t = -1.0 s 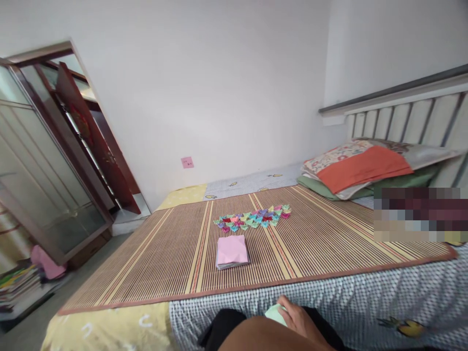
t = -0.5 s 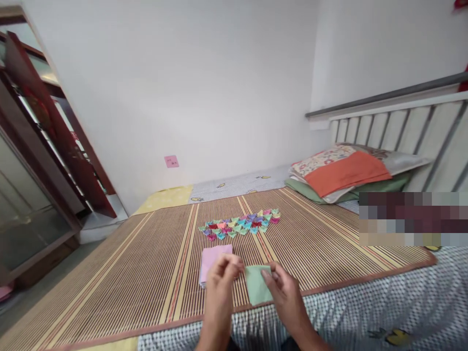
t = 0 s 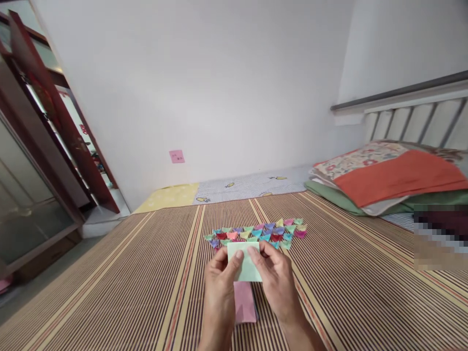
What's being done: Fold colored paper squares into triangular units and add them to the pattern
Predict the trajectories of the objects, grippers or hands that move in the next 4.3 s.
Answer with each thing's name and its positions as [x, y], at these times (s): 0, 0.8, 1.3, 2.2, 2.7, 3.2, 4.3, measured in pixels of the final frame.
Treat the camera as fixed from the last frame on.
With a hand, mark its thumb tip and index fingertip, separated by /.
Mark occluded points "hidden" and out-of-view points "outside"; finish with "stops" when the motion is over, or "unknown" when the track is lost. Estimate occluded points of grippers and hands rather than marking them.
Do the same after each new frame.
light green paper square: [244, 261] [240, 253] [237, 254] [239, 260] [238, 265] [235, 267] [238, 263]
left hand: [245, 251]/[245, 248] [242, 247]/[239, 249] [241, 249]/[243, 252] [244, 251]/[244, 261] [241, 251]/[235, 253] [236, 253]/[234, 264] [226, 247]/[227, 261]
right hand: [249, 249]/[253, 264] [248, 243]/[247, 241] [253, 244]/[249, 247] [250, 247]/[252, 255] [248, 249]/[251, 257] [238, 255]/[239, 254] [246, 243]/[246, 256]

